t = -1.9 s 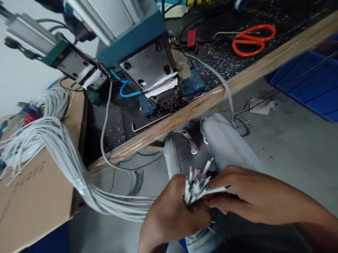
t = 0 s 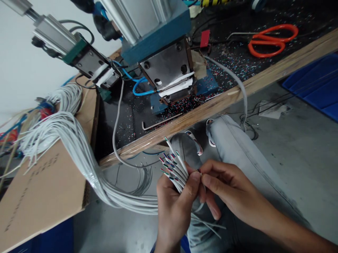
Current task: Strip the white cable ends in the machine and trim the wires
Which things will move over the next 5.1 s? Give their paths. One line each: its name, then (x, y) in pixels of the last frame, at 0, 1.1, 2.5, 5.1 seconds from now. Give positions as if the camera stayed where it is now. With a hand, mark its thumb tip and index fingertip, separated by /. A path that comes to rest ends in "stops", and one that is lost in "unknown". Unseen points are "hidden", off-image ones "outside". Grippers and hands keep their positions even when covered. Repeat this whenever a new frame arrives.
bundle of white cables: (178, 176) (170, 166) (111, 126) hidden
single white cable: (201, 205) (199, 185) (187, 119) (197, 168)
left hand: (197, 168)/(200, 181) (191, 159)/(191, 174) (132, 102)/(144, 112) unknown
right hand: (201, 176)/(202, 189) (211, 174)/(199, 171) (187, 95)/(176, 94) (207, 155)/(187, 163)

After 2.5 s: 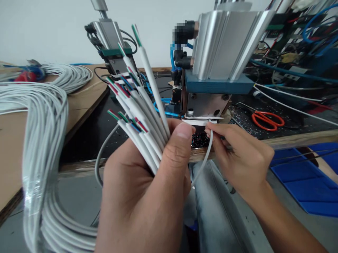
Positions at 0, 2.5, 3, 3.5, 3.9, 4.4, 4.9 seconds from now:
bundle of white cables: (148, 134) hidden hidden hidden (144, 139) (148, 146) (150, 149)
single white cable: (207, 155) (228, 228) (227, 226) (207, 159) (206, 153) stops
right hand: (214, 132)/(206, 127) (242, 212)/(213, 215) (241, 207)/(216, 206) (211, 137)/(206, 131) (210, 130)/(205, 124) stops

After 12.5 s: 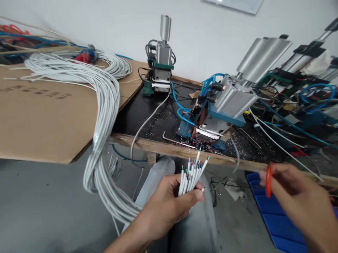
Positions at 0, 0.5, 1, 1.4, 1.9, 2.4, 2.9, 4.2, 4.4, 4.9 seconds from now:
bundle of white cables: (189, 180) (191, 180) (190, 181) (191, 181) (190, 184) (194, 188) (189, 198) (193, 193) stops
orange-handled scissors: (269, 180) (219, 208) (218, 211) (218, 209) (218, 209) (221, 211) hidden (224, 223) (223, 221) (222, 219)
single white cable: (203, 190) (204, 191) (203, 192) (203, 192) (202, 192) (203, 194) hidden (206, 198) stops
left hand: (207, 191)/(201, 192) (210, 190)/(203, 190) (208, 191)/(202, 191) (208, 192)/(202, 192) (203, 193)/(201, 197) (206, 194)/(200, 202) (198, 199)/(194, 209) (209, 202)/(205, 207) stops
right hand: (263, 170)/(265, 172) (215, 206)/(224, 218) (220, 207)/(224, 217) (218, 208)/(225, 215) (219, 210)/(224, 217) (225, 208)/(227, 220) unknown

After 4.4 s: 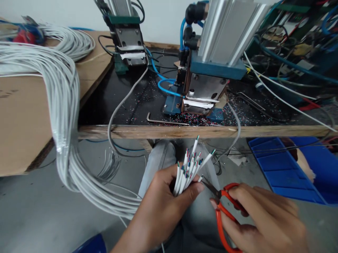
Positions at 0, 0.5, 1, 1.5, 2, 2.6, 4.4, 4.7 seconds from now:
bundle of white cables: (185, 176) (185, 177) (185, 177) (185, 177) (185, 177) (188, 179) (177, 182) (177, 183)
orange-handled scissors: (221, 199) (221, 197) (221, 197) (223, 197) (221, 198) (220, 197) hidden (266, 194)
left hand: (202, 183)/(198, 190) (203, 183)/(199, 188) (203, 182)/(199, 188) (202, 181)/(199, 187) (203, 181)/(199, 188) (199, 182)/(196, 190) (201, 184)/(194, 197) (200, 184)/(193, 195)

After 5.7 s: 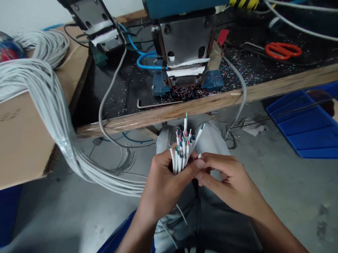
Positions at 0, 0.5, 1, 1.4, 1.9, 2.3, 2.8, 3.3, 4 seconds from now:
bundle of white cables: (181, 155) (183, 155) (179, 151) (176, 154) (188, 157) (175, 154) (177, 154) (174, 158) (176, 157)
single white cable: (200, 157) (198, 181) hidden hidden hidden hidden hidden hidden hidden
single white cable: (198, 138) (202, 141) (200, 168) (201, 179) (208, 186) (194, 181) (198, 180) (196, 180) (195, 181)
left hand: (207, 162)/(201, 162) (202, 154)/(195, 177) (197, 150)/(201, 158) (196, 159)/(198, 167) (194, 169)/(198, 173) (192, 162)/(192, 171) (197, 158)/(197, 171) (196, 157)/(196, 171) (196, 155)/(196, 162)
right hand: (195, 168)/(201, 182) (212, 149)/(207, 147) (200, 159)/(199, 172) (196, 165)/(200, 183) (203, 168)/(205, 182) (191, 167)/(194, 181) (196, 161)/(197, 178) (195, 162)/(195, 178) (192, 160)/(194, 179)

